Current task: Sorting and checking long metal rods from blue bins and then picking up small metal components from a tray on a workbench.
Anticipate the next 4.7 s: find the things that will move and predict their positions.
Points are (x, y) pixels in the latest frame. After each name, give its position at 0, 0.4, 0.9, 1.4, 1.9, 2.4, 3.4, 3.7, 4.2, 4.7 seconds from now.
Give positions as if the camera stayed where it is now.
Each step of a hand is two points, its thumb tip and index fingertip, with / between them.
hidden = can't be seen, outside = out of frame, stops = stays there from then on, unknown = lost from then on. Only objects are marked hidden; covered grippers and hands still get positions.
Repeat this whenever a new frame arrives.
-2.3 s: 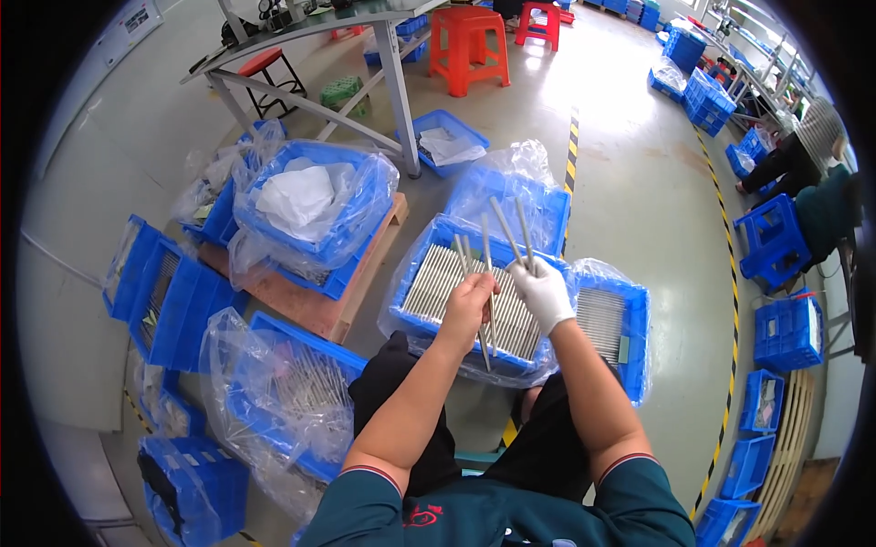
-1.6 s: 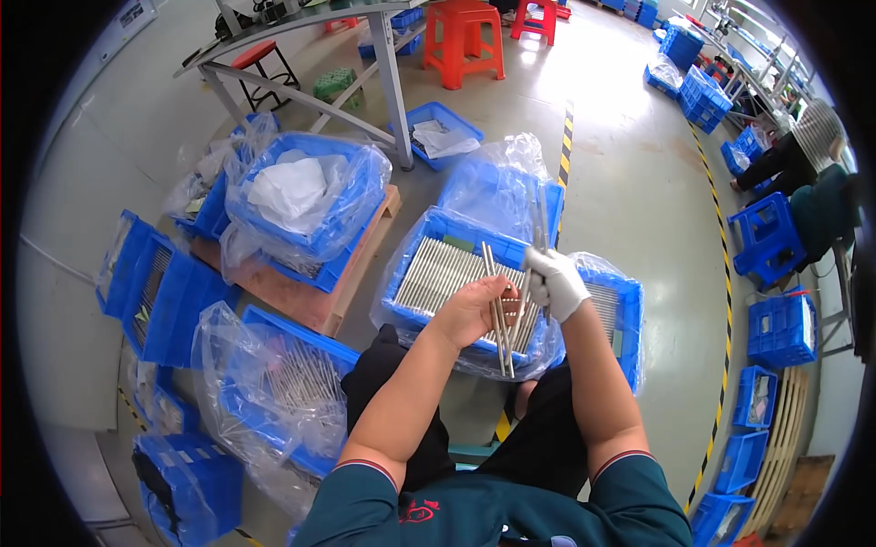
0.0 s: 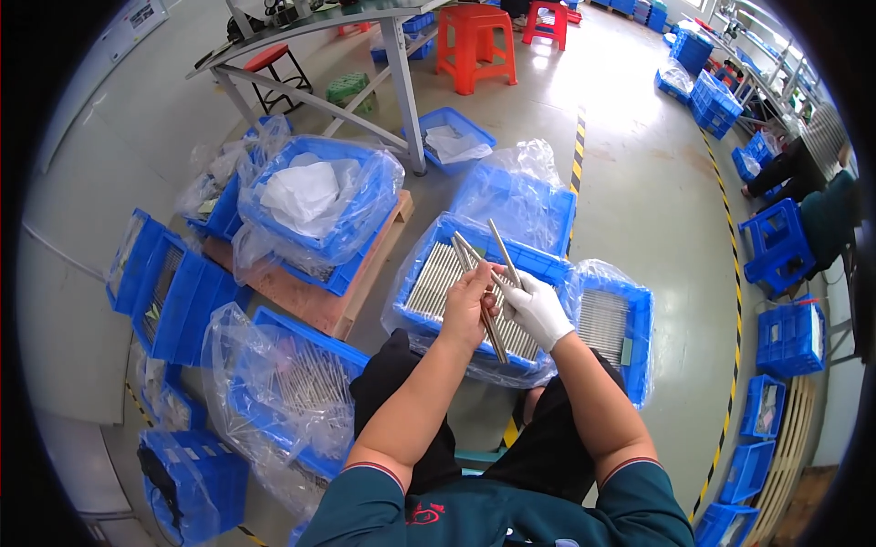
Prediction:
bunch of long metal rods: (486, 291) (493, 288) (507, 317) (508, 319) (499, 310) (464, 290) (484, 302) (493, 299) (509, 319) (505, 318)
left hand: (479, 261)/(494, 268) (499, 274)/(514, 283) (509, 287)/(515, 301) (502, 288)/(517, 308) (499, 282)/(514, 298) (450, 252)/(468, 255) (492, 270)/(503, 279) (506, 276)/(514, 290) (520, 295)/(524, 313) (507, 284)/(520, 306)
right hand: (504, 284)/(497, 284) (510, 284)/(500, 280) (514, 257)/(508, 272) (561, 241)/(560, 260) (502, 272)/(508, 280) (517, 296)/(510, 303) (501, 296)/(504, 266) (503, 290)/(503, 266) (526, 250)/(525, 266) (531, 262)/(530, 284)

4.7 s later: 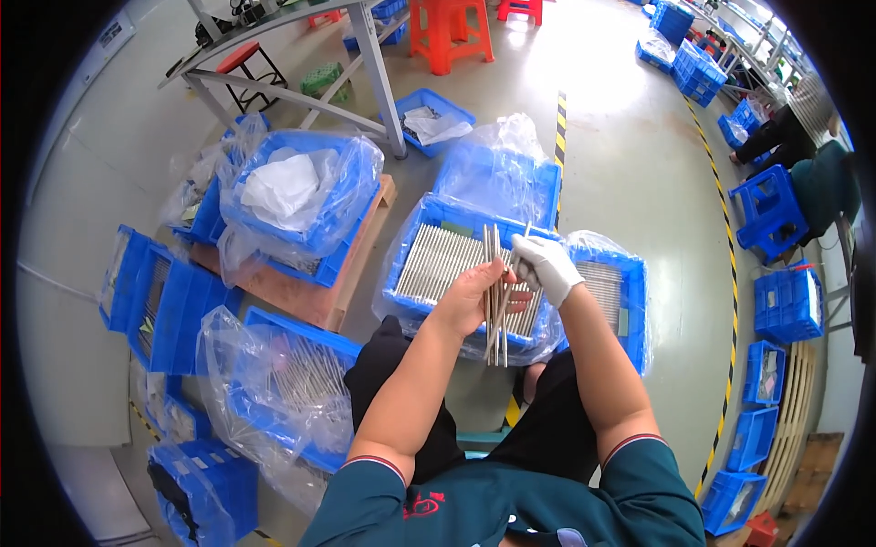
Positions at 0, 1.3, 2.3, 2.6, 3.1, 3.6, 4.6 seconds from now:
bunch of long metal rods: (495, 294) (485, 268) (420, 249) (414, 261) (414, 261) hidden hidden
small metal ring: hidden hidden (485, 271) (486, 278) (483, 276) (491, 277) (502, 278)
left hand: (494, 259)/(510, 281) (541, 277)/(531, 275) (489, 268)/(492, 270) (492, 274)/(496, 276) (486, 270)/(494, 277) (515, 290)/(518, 296) (499, 267)/(503, 284)
right hand: (518, 235)/(519, 257) (497, 280)/(510, 273) (427, 248)/(429, 248) (425, 256)/(428, 257) (413, 262)/(417, 263) (479, 238)/(479, 240) (600, 339)/(598, 339)

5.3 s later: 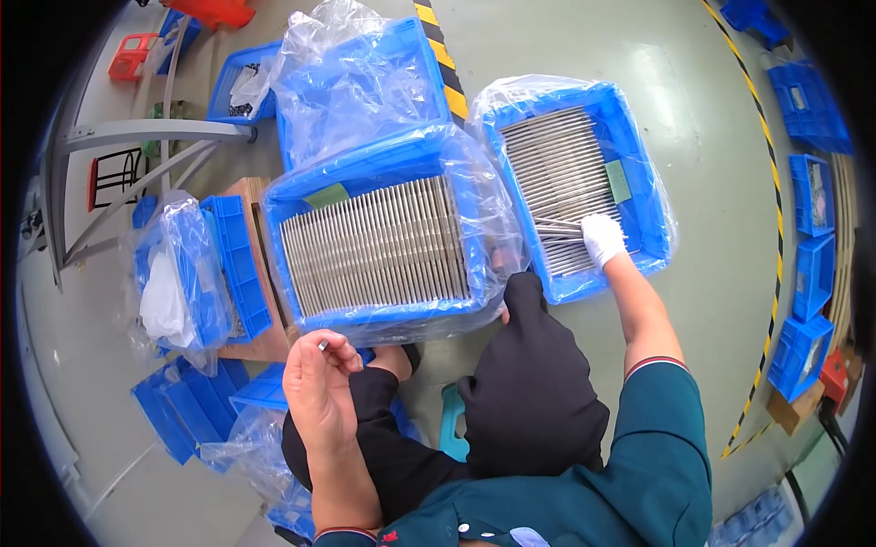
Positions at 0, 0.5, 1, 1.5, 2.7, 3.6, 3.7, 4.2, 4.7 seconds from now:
bunch of long metal rods: (572, 228) (569, 215) (587, 217) (283, 304) (263, 286) (279, 302) (258, 324) (255, 325) (260, 344)
small metal ring: (322, 346) (314, 355) (266, 354) hidden hidden hidden hidden hidden hidden
left hand: (299, 345)/(333, 340) (297, 356)/(329, 349) (248, 358)/(282, 352) (199, 337)/(220, 322) (254, 334)/(284, 333) (287, 364)/(321, 374) (296, 381)/(333, 392) (222, 349)/(247, 343) (210, 349)/(232, 333)
right hand: (587, 223)/(589, 227) (588, 213)/(590, 216) (590, 232)/(607, 233) (327, 320)/(352, 316) (275, 301)/(301, 297) (277, 278)/(313, 281) (270, 320)/(302, 308) (287, 331)/(319, 321) (296, 353)/(307, 342)

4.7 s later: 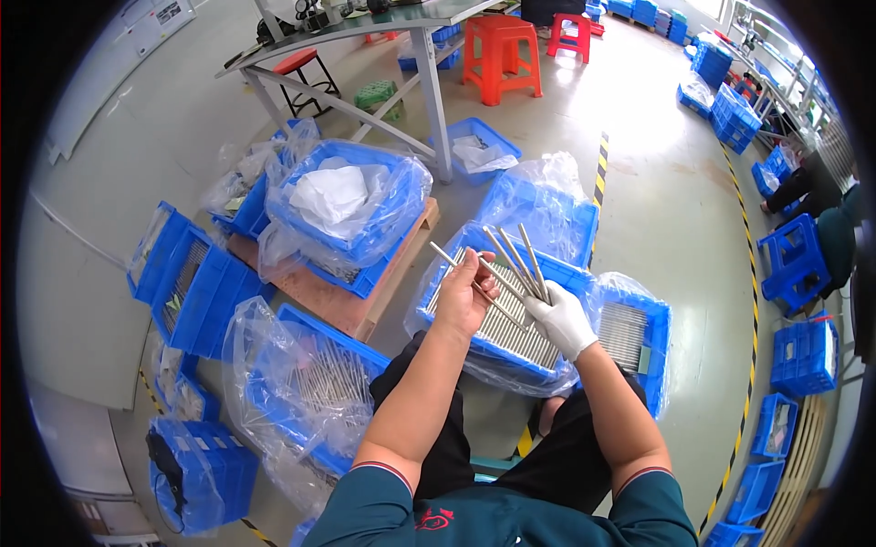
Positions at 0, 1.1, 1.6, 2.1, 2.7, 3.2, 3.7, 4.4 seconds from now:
bunch of long metal rods: (523, 276) (546, 265) (611, 260) (528, 295) (504, 289) (508, 294) (515, 292) (546, 324)
left hand: (468, 250)/(490, 258) (509, 278)/(517, 296) (543, 320)/(543, 343) (533, 304)/(541, 327) (464, 253)/(484, 261) (490, 264)/(509, 270) (517, 283)/(529, 292) (546, 320)/(548, 340)
right hand: (527, 298)/(528, 300) (537, 269)/(535, 272) (608, 234)/(604, 252) (520, 287)/(524, 298) (536, 292)/(533, 308) (529, 298)/(521, 284) (527, 290)/(520, 280) (608, 239)/(603, 253)

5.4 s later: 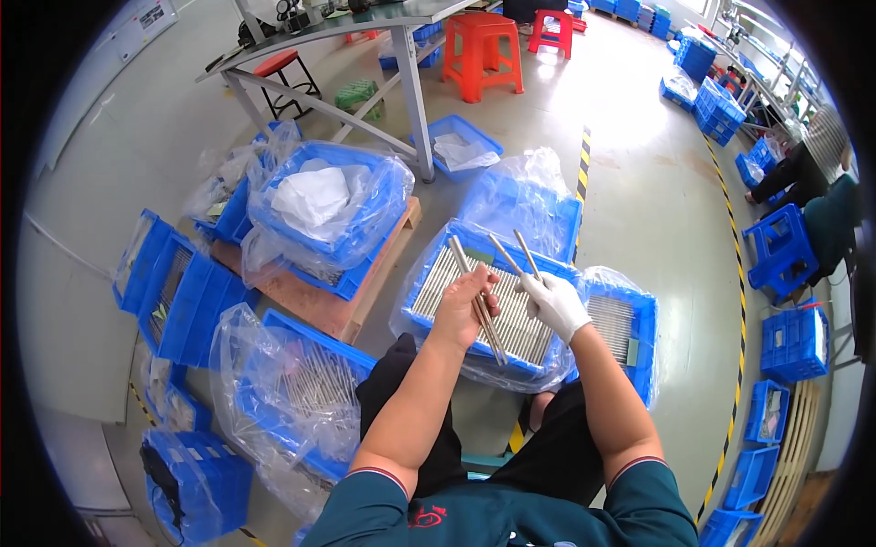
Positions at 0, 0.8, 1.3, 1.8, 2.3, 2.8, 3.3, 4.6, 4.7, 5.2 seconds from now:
bunch of long metal rods: (483, 295) (491, 299) (499, 304) (515, 329) (513, 318) (473, 290) (496, 306) (479, 298) (487, 293) (507, 323)
left hand: (479, 264)/(491, 277) (491, 271)/(505, 279) (501, 282)/(510, 300) (522, 306)/(531, 325) (513, 294)/(527, 312) (461, 258)/(480, 264) (502, 277)/(517, 288) (486, 275)/(499, 287) (496, 277)/(510, 287) (517, 299)/(519, 318)
right hand: (526, 275)/(523, 294) (512, 298)/(501, 281) (527, 273)/(521, 276) (581, 230)/(578, 246) (509, 280)/(516, 289) (527, 295)/(514, 285) (512, 294)/(513, 266) (501, 293)/(499, 307) (509, 286)/(507, 300) (512, 266)/(508, 281)

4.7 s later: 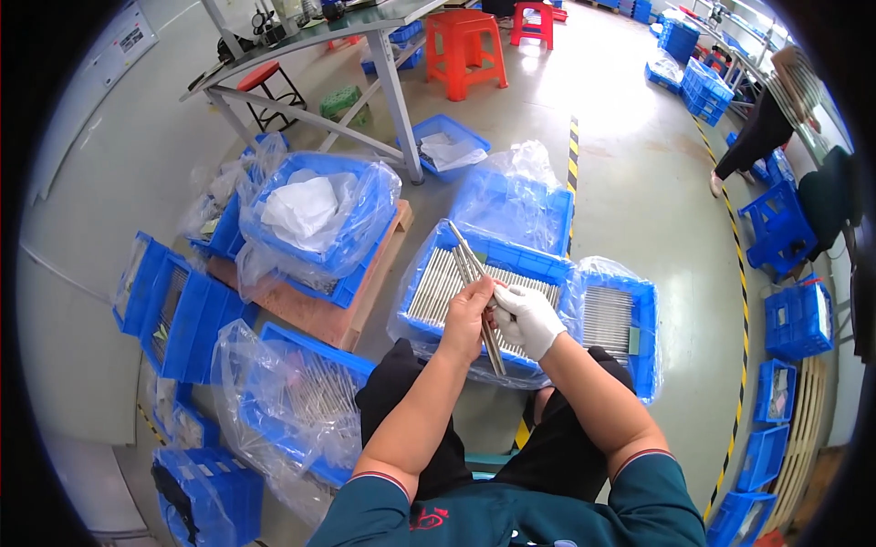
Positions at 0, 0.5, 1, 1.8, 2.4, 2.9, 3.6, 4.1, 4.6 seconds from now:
bunch of long metal rods: (478, 295) (501, 324) (494, 330) (474, 296) (502, 274) (468, 306) (443, 297) hidden hidden
left hand: (486, 279)/(501, 288) (509, 299)/(513, 318) (500, 299)/(506, 320) (476, 274)/(492, 284) (515, 285)/(517, 299) (541, 304)/(545, 319) (519, 298)/(528, 312) (522, 298)/(531, 313) (525, 303)/(534, 315)
right hand: (499, 287)/(499, 301) (502, 266)/(499, 282) (574, 229)/(563, 246) (495, 310)/(495, 321) (519, 290)/(528, 287) (486, 293)/(487, 293) (456, 287)/(450, 282) (454, 293)/(454, 293) (458, 304)/(458, 300)

